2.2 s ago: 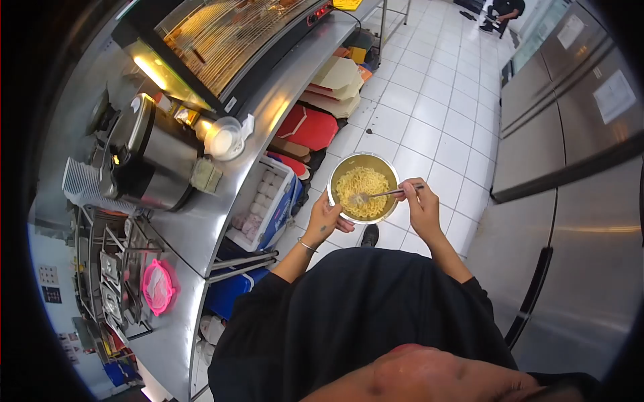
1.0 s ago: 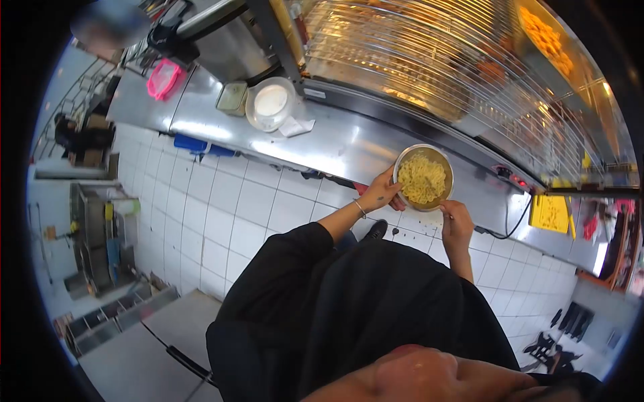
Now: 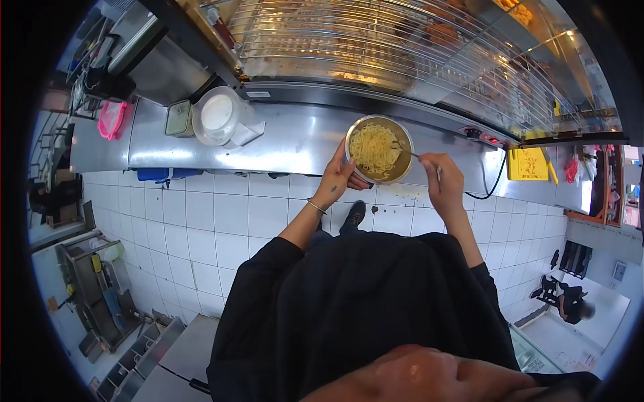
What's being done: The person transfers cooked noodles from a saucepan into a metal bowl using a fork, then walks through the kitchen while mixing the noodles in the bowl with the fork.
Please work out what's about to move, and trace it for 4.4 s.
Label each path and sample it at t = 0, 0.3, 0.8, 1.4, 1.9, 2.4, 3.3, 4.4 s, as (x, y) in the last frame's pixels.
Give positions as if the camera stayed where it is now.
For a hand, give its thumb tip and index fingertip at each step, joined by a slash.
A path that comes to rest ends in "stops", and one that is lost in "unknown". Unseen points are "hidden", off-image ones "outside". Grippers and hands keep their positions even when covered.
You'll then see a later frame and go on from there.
metal bowl of noodles: (379, 150) (371, 154) (360, 159) stops
metal fork: (414, 155) (383, 173) (395, 159) (382, 170) (387, 174) (380, 174) (384, 171) (384, 170)
left hand: (354, 158)/(344, 138) (348, 163)/(339, 142) (331, 164)/(325, 147) (246, 144)/(241, 145) (247, 145)/(241, 150) (251, 151)/(239, 155) (240, 150)/(225, 144) (335, 181)/(332, 181)
right hand: (424, 160)/(424, 158) (398, 176)/(397, 173) (415, 151)/(412, 152) (404, 168)/(402, 167) (407, 172)/(405, 171) (400, 174)/(399, 173) (407, 176)/(405, 173) (402, 189)/(400, 184)

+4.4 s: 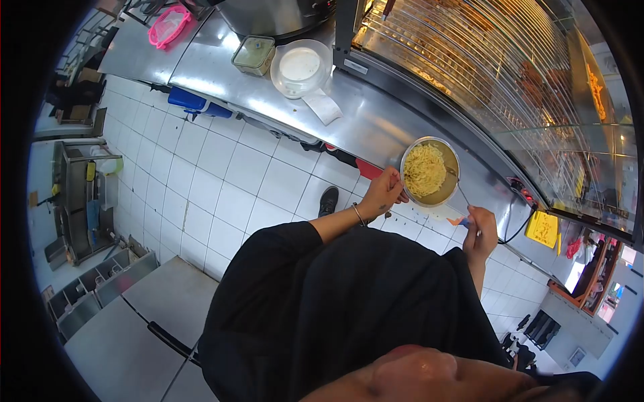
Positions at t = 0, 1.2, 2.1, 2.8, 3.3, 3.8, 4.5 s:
metal bowl of noodles: (430, 172) (432, 175) (433, 175) (433, 177) (442, 181) (435, 177) (432, 174)
metal fork: (462, 192) (443, 196) (437, 194) (470, 187) (444, 199) (484, 201) (434, 206)
left hand: (403, 182)/(399, 181) (406, 186)/(403, 184) (407, 186)/(406, 184) (406, 187)/(405, 185) (415, 195)/(414, 193) (406, 187)/(406, 186) (400, 176)/(398, 176)
right hand: (470, 214)/(471, 210) (467, 209)/(459, 206) (446, 201)/(449, 200) (482, 195)/(479, 193) (466, 207)/(458, 205) (501, 211)/(494, 207) (435, 226)/(435, 219)

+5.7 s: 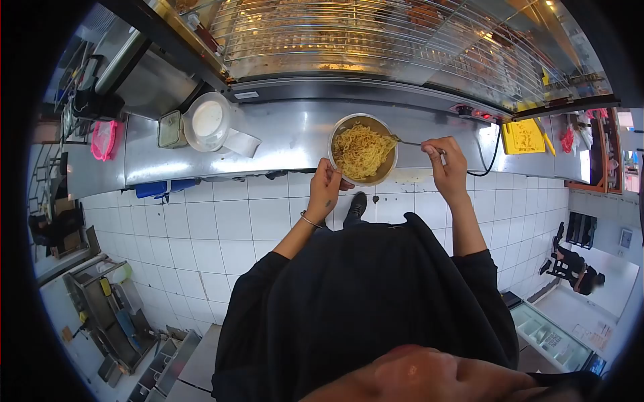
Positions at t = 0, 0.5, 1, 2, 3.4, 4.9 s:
metal bowl of noodles: (363, 150) (364, 153) (361, 154) (360, 158) (357, 143) (352, 143)
metal fork: (414, 144) (414, 150) (408, 147) (394, 152) (392, 144) (402, 147)
left hand: (339, 168)/(337, 171) (345, 176)/(341, 179) (339, 175)/(334, 179) (329, 162)/(324, 167) stops
right hand: (426, 147)/(425, 144) (430, 148)/(425, 148) (423, 144)/(423, 144) (411, 138)/(404, 145) (421, 139)/(410, 142) (413, 147)/(410, 147)

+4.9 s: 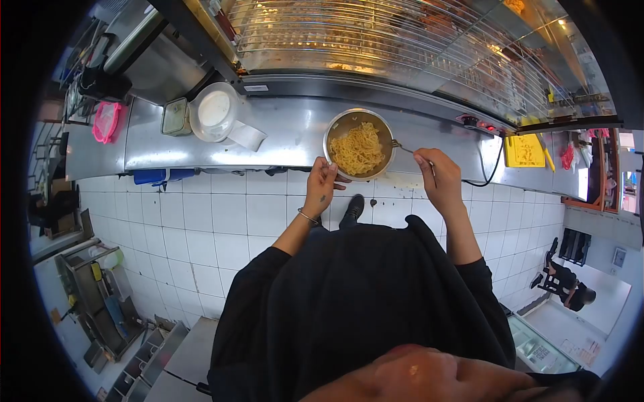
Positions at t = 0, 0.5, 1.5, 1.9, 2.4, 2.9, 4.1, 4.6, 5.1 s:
metal bowl of noodles: (359, 145) (366, 145) (363, 139) (363, 139) (369, 140) (370, 140) (373, 145) stops
metal fork: (411, 152) (398, 153) (400, 148) (390, 151) (392, 148) (386, 170) (411, 149) (412, 140) (372, 185)
left hand: (334, 163)/(333, 167) (342, 165)/(339, 169) (343, 164)/(344, 169) (345, 164)/(344, 170) (351, 165)/(349, 170) (351, 164)/(349, 171) (352, 167)/(350, 175) stops
right hand: (421, 152)/(418, 153) (422, 148)/(411, 151) (406, 155)/(407, 152) (395, 167)/(393, 162) (417, 143)/(408, 146) (395, 187)/(394, 182) (436, 155)/(427, 155) (425, 135)/(422, 137) (381, 203)/(380, 197)

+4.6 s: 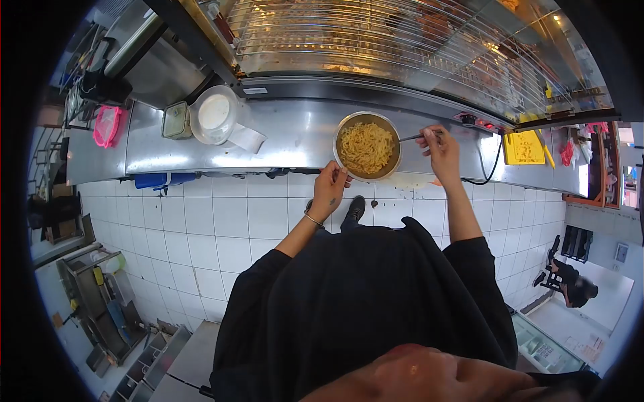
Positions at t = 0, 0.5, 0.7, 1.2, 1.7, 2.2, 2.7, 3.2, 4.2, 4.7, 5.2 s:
metal bowl of noodles: (367, 146) (368, 146) (370, 146) (376, 149) (374, 151) (374, 152) (374, 152) (378, 153) (372, 150) (370, 150) (384, 153)
metal fork: (411, 139) (371, 184) (389, 169) (397, 161) (422, 146) (377, 173) (379, 184) (403, 162) (386, 189) (395, 162) (401, 170)
left hand: (345, 167)/(343, 175) (348, 167)/(346, 175) (352, 168)/(349, 176) (358, 170)/(355, 177) (351, 170)/(348, 177) (352, 172)/(349, 179) (353, 171)/(349, 179) (355, 171)/(350, 178) (343, 161)/(340, 169) (341, 159)/(338, 167) (357, 165)/(352, 170)
right hand: (423, 134)/(420, 135) (381, 202)/(380, 195) (392, 188)/(392, 180) (417, 157)/(409, 159) (439, 140)/(435, 142) (395, 173)/(397, 169) (394, 192)/(390, 186) (417, 161)/(412, 161) (404, 207)/(398, 200) (400, 177)/(401, 170) (422, 168)/(414, 170)

